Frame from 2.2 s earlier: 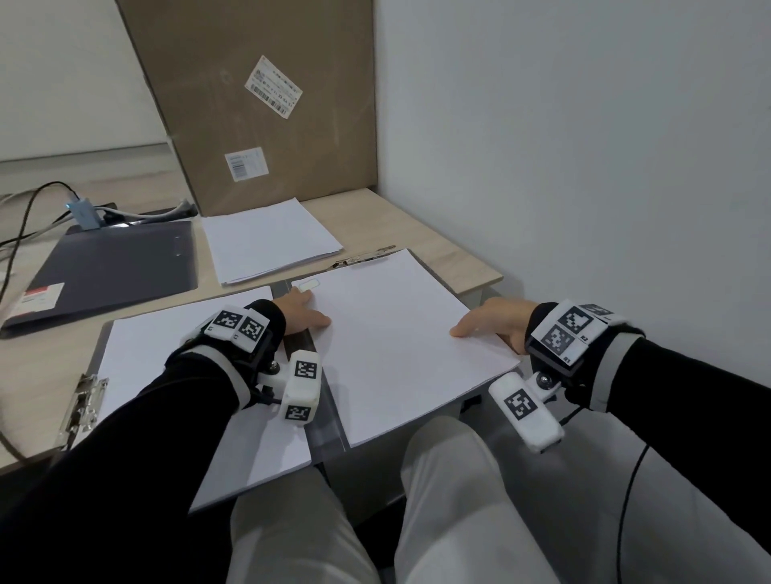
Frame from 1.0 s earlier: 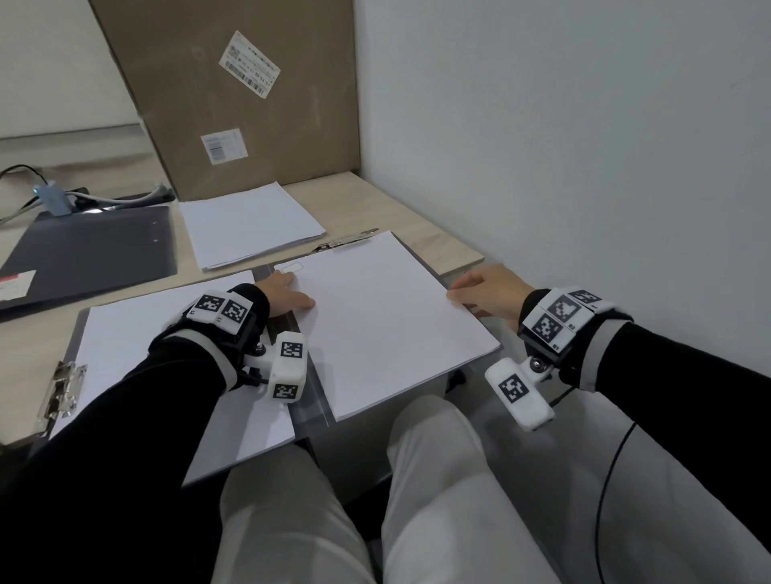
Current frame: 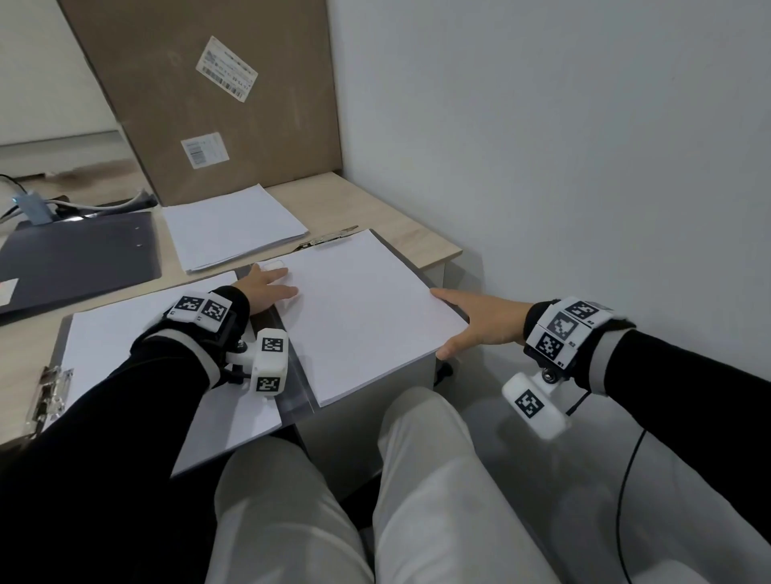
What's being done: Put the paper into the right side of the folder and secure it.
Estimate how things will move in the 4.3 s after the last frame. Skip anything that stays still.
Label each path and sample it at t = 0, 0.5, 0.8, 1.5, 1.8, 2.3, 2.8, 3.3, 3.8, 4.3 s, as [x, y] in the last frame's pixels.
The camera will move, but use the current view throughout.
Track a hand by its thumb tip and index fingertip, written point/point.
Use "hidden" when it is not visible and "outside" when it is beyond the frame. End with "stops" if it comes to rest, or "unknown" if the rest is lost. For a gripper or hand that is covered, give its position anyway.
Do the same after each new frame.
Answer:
left hand: [298, 290]/[286, 269] [297, 294]/[289, 276] [290, 288]/[289, 276] [339, 236]/[340, 224] [339, 227]/[339, 215] [300, 222]/[302, 217] [287, 250]/[285, 247] [284, 249]/[279, 256] [268, 251]/[274, 254] [289, 338]/[270, 300]
right hand: [430, 362]/[426, 296] [369, 291]/[379, 249] [333, 283]/[353, 244] [333, 288]/[350, 249] [327, 291]/[341, 250] [334, 285]/[350, 248] [334, 286]/[351, 249] [335, 288]/[351, 250] [363, 249]/[369, 247] [418, 295]/[445, 303]

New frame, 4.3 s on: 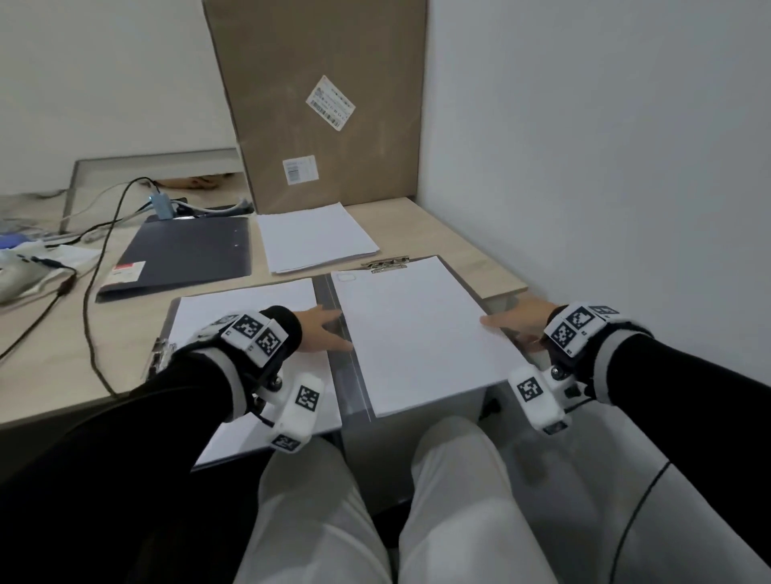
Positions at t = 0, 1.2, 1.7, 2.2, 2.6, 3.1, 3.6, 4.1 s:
gray clip folder: [342, 349] [396, 305] [386, 282] [432, 242] [447, 276] [439, 215] [412, 199] [416, 211]
stack of white paper: [422, 331] [478, 272] [464, 248] [463, 256] hidden hidden hidden hidden
left hand: [353, 344]/[339, 308] [254, 315]/[229, 313] [283, 241]/[303, 224] [454, 158]/[434, 215] [427, 254]/[406, 271] [391, 261]/[395, 265] [385, 224]/[387, 224] [347, 228]/[348, 230]
right hand: [478, 323]/[503, 336] [537, 276]/[547, 258] [516, 242]/[527, 227] [477, 210]/[471, 226] [501, 285]/[492, 280] [501, 224]/[491, 206] [456, 217]/[454, 208] [456, 212]/[456, 209]

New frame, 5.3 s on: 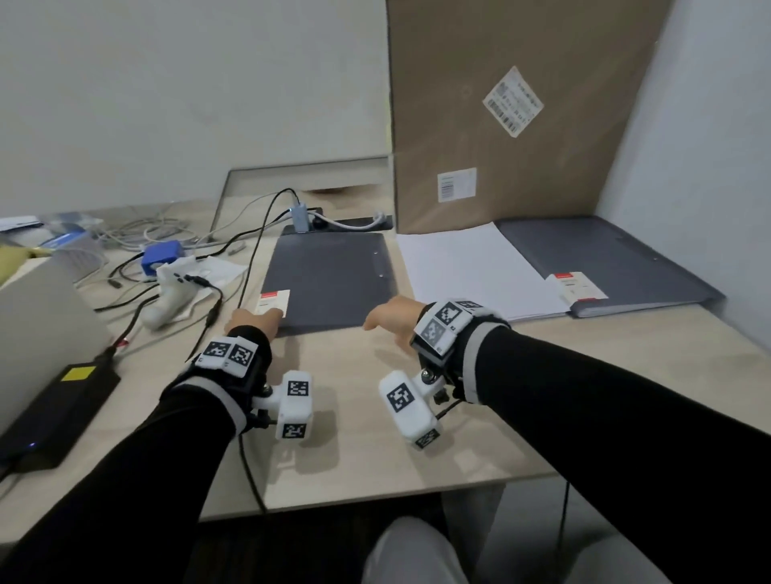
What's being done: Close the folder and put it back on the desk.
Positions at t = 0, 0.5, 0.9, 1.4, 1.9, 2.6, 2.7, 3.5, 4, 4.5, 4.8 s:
gray clip folder: [330, 279] [332, 264] [360, 243] [635, 316] outside outside outside [651, 528] [670, 567] stops
left hand: [277, 313]/[252, 323] [297, 286]/[298, 280] [292, 283]/[304, 279] [525, 391]/[492, 350] [691, 488]/[659, 438] outside [744, 256]/[709, 316] [410, 466]/[395, 398] [420, 509]/[410, 413] [430, 501]/[410, 414] [399, 390]/[393, 416]
right hand: [371, 328]/[378, 325] [370, 313]/[385, 318] [438, 275]/[446, 285] outside/[770, 350] outside outside/[767, 295] [768, 315]/[650, 312] [575, 495]/[563, 403] [593, 516]/[574, 408] [595, 517]/[575, 409] [587, 523]/[567, 424]

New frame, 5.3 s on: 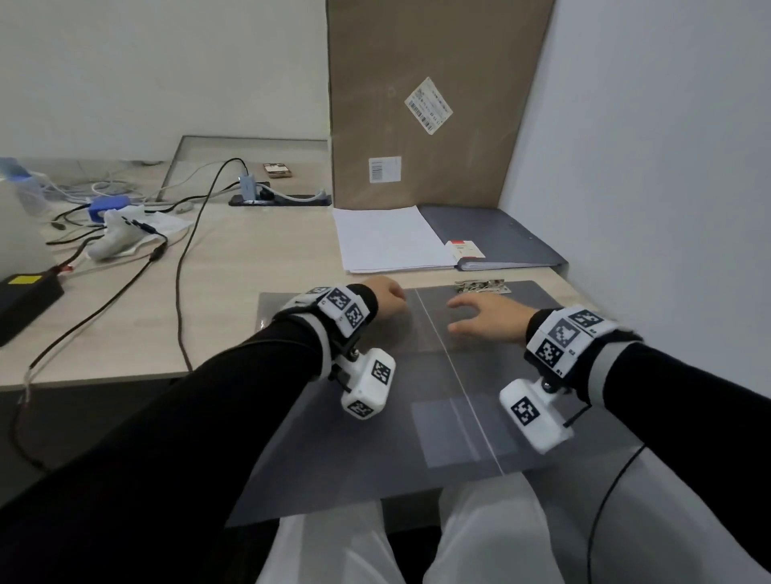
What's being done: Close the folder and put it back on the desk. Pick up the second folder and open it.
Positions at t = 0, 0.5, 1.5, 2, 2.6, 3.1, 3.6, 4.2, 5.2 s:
stack of white paper: [390, 238] [390, 238] [390, 238] [390, 238] [390, 238] [390, 238] [391, 233] [385, 215] [376, 199]
left hand: [403, 306]/[403, 303] [440, 328]/[431, 295] [441, 330]/[433, 296] [439, 328]/[432, 295] [366, 251]/[362, 247] [369, 248]/[354, 243] [356, 244]/[357, 249] [344, 239]/[344, 231] [342, 271]/[342, 269]
right hand: [448, 327]/[447, 303] [447, 311]/[454, 281] [525, 266]/[513, 271] [510, 287]/[525, 266] [435, 252]/[436, 237] [415, 268]/[426, 266] [408, 269]/[421, 254] [425, 230]/[435, 225] [404, 272]/[397, 261]

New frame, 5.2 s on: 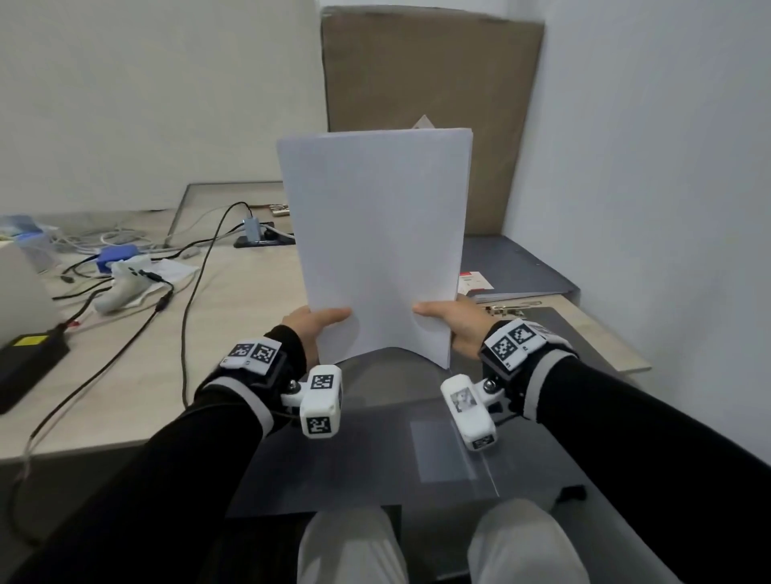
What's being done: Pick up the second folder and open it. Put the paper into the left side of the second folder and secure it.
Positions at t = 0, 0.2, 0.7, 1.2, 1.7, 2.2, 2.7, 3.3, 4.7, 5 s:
gray clip folder: [452, 407] [452, 407] [452, 407] [496, 411] [497, 450] [497, 450] [521, 406] [492, 393] stops
stack of white paper: [379, 241] [384, 244] [446, 316] [480, 316] [440, 287] [439, 319] [439, 366] [415, 385] [405, 399] [402, 403]
left hand: [349, 315]/[348, 312] [351, 315]/[345, 313] [353, 356]/[355, 346] [373, 351]/[382, 343] [376, 309]/[382, 324] [373, 347]/[385, 337] [326, 336]/[325, 327] [340, 400]/[331, 351] [350, 391]/[333, 350] [350, 391]/[334, 352]
right hand: [412, 314]/[405, 301] [417, 309]/[420, 301] [499, 353]/[504, 352] [538, 352]/[541, 354] [499, 351]/[486, 346] [493, 370]/[476, 366] [499, 378]/[500, 368] [473, 390]/[474, 382] [460, 397]/[466, 396] [455, 399]/[469, 393]

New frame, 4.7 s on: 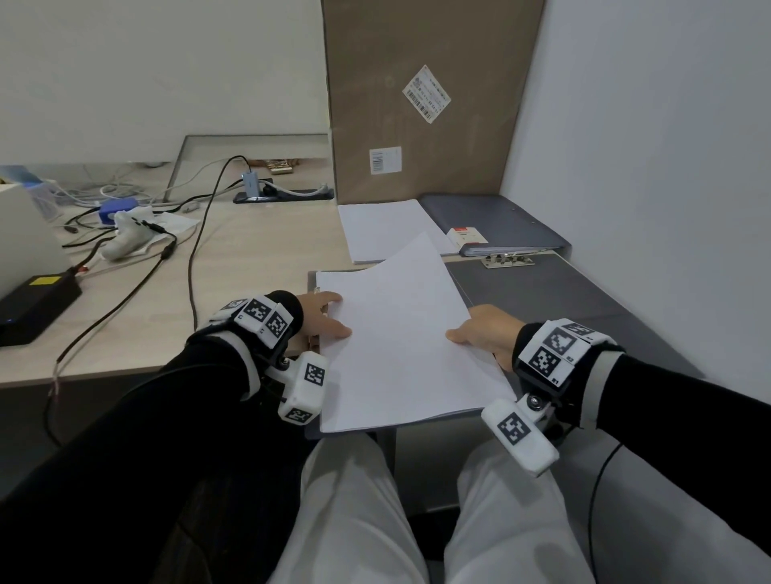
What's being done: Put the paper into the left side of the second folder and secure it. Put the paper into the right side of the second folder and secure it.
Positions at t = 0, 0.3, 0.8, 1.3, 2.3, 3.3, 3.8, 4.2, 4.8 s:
stack of white paper: [388, 228] [388, 228] [388, 228] [388, 228] [388, 228] [388, 228] [388, 228] [393, 224] [382, 185]
left hand: [349, 330]/[333, 295] [349, 329]/[334, 297] [349, 331]/[333, 299] [346, 305]/[321, 276] [327, 322]/[328, 313] [336, 311]/[316, 308] [362, 242]/[346, 252] [365, 230]/[359, 238] [342, 215]/[346, 209]
right hand: [451, 336]/[457, 336] [446, 336]/[459, 332] [381, 330]/[392, 283] [381, 348]/[387, 293] [382, 347]/[387, 292] [394, 316]/[390, 291] [427, 247]/[442, 224] [408, 259]/[426, 250] [420, 208]/[435, 215]

